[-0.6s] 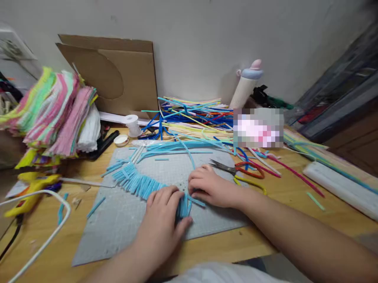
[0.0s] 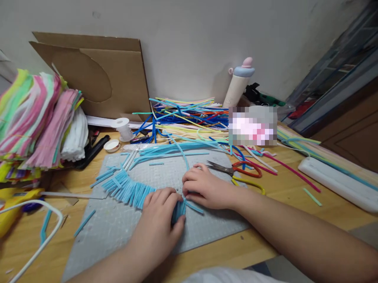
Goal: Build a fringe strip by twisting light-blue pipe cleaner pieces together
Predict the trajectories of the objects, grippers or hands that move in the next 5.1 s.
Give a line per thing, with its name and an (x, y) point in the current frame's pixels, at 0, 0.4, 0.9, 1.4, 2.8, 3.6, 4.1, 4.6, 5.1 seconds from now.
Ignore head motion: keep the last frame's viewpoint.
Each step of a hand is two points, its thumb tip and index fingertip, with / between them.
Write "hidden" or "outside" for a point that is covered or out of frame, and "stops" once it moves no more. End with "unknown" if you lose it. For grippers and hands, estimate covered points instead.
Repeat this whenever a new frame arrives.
long light-blue pipe cleaner: (184, 156) (185, 158) (185, 158) (181, 156) (167, 153) (137, 154) (140, 150) (150, 145) (145, 131)
left hand: (179, 215)/(184, 204) (182, 217)/(187, 215) (182, 216)/(187, 217) (178, 210)/(183, 194) (183, 180)/(181, 182) (182, 177)/(180, 178) (182, 177)/(179, 180) (182, 178)/(178, 184) (183, 186)/(187, 187)
right hand: (187, 196)/(186, 197) (188, 194)/(189, 196) (188, 192)/(188, 196) (188, 192)/(186, 193) (187, 180)/(188, 182) (188, 182)/(186, 183) (186, 186)/(188, 190) (187, 184)/(186, 190) (184, 186)/(178, 179)

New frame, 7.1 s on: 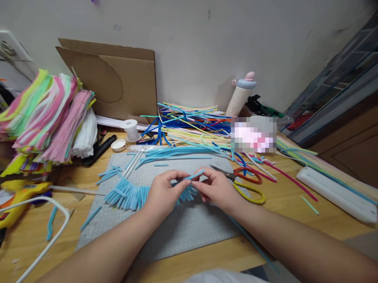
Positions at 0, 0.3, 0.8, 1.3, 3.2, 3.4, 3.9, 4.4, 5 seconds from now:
light-blue pipe cleaner fringe strip: (144, 197) (144, 197) (141, 196) (142, 196) (166, 195) (167, 194) (168, 194) (166, 196) (165, 202)
long light-blue pipe cleaner: (241, 228) (243, 230) (200, 182) (195, 185) (229, 213) (229, 213) (229, 218) (228, 217) (236, 220)
left hand: (189, 181)/(190, 178) (190, 181)/(190, 180) (187, 176)/(184, 175) (188, 176)/(185, 177) (184, 170)/(179, 171) (185, 170)/(180, 172) (185, 172)/(180, 173) (185, 173)/(180, 173) (185, 180)/(182, 180)
right hand: (191, 182)/(194, 183) (190, 184)/(192, 185) (197, 182)/(194, 180) (192, 186)/(190, 189) (194, 183)/(194, 182) (195, 183)/(195, 184) (195, 188)/(196, 187) (195, 189)/(197, 187) (200, 198)/(201, 201)

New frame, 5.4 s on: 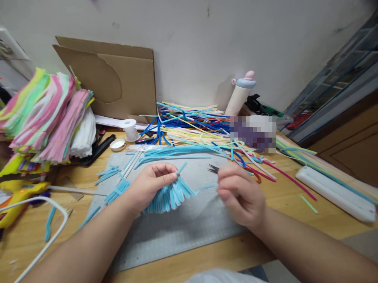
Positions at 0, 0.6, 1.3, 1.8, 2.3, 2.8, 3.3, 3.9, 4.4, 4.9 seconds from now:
light-blue pipe cleaner fringe strip: (162, 200) (164, 206) (164, 204) (164, 201) (164, 200) (163, 201) (164, 200) (165, 208) (138, 200) (137, 200)
long light-blue pipe cleaner: (207, 187) (196, 174) (182, 160) (174, 158) (175, 156) (171, 159) (168, 157) (176, 158) (173, 161) (178, 159)
left hand: (178, 175)/(176, 175) (186, 186)/(183, 187) (183, 184)/(181, 185) (183, 178)/(180, 179) (183, 177)/(179, 178) (183, 181)/(181, 180) (183, 178)/(178, 181) (186, 188)/(184, 192) (187, 189)/(188, 193) (187, 187)/(187, 190)
right hand: (217, 195)/(217, 199) (189, 193)/(193, 202) (187, 200)/(184, 197) (185, 190)/(188, 196) (186, 189)/(190, 198) (187, 192)/(191, 200) (188, 191)/(191, 199) (195, 177)/(192, 175) (189, 188)/(190, 186) (189, 187)/(189, 186)

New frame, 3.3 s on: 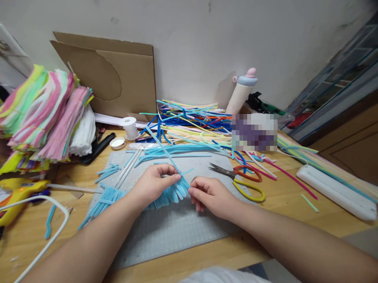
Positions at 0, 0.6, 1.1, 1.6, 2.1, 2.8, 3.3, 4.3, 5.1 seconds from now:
light-blue pipe cleaner fringe strip: (164, 198) (165, 207) (139, 198) (137, 198) (137, 198) (137, 199) (138, 200) (162, 207) (162, 200)
long light-blue pipe cleaner: (168, 156) (177, 156) (173, 159) (178, 157) (175, 157) (167, 161) (214, 228) (198, 235) (202, 208)
left hand: (183, 177)/(179, 180) (186, 186)/(184, 190) (187, 188)/(188, 191) (187, 185)/(187, 188) (187, 185)/(186, 188) (187, 178)/(186, 180) (188, 182)/(190, 181) (188, 182)/(183, 186) (182, 171)/(177, 175)
right hand: (188, 190)/(192, 197) (196, 175)/(192, 173) (190, 186)/(190, 184) (189, 186)/(189, 184) (190, 187)/(189, 187) (189, 187)/(190, 186) (191, 184)/(192, 185) (187, 184)/(189, 185) (185, 188)/(187, 200)

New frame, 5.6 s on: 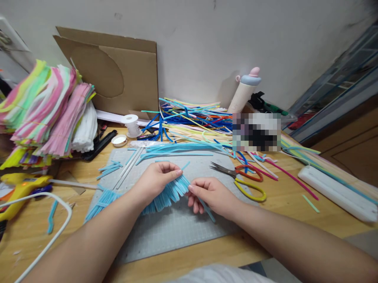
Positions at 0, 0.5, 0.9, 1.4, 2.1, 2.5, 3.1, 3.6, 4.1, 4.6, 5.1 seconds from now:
long light-blue pipe cleaner: (204, 206) (203, 200) (204, 201) (192, 190) (189, 182) (184, 173) (180, 170) stops
right hand: (186, 186)/(189, 196) (188, 185)/(192, 188) (190, 188)/(192, 187) (191, 195)/(194, 193) (191, 180)/(195, 194) (190, 185)/(190, 187) (187, 187)/(191, 187) unknown

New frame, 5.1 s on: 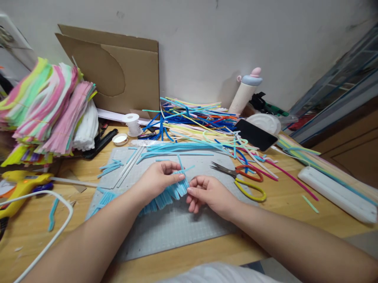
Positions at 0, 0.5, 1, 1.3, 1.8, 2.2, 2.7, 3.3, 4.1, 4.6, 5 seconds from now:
left hand: (188, 176)/(182, 171) (187, 179)/(182, 179) (191, 184)/(186, 183) (191, 183)/(184, 184) (192, 184)/(185, 183) (192, 185)/(185, 187) (190, 179)/(182, 183) (189, 175)/(182, 179) (181, 168)/(181, 173) (187, 176)/(183, 179) (184, 172)/(178, 177)
right hand: (186, 189)/(189, 191) (185, 192)/(190, 195) (190, 181)/(192, 186) (189, 184)/(189, 186) (188, 184)/(188, 188) (190, 187)/(189, 184) (187, 188)/(190, 187) (186, 184)/(189, 197) (185, 184)/(190, 195) (184, 187)/(189, 198) (190, 181)/(189, 192)

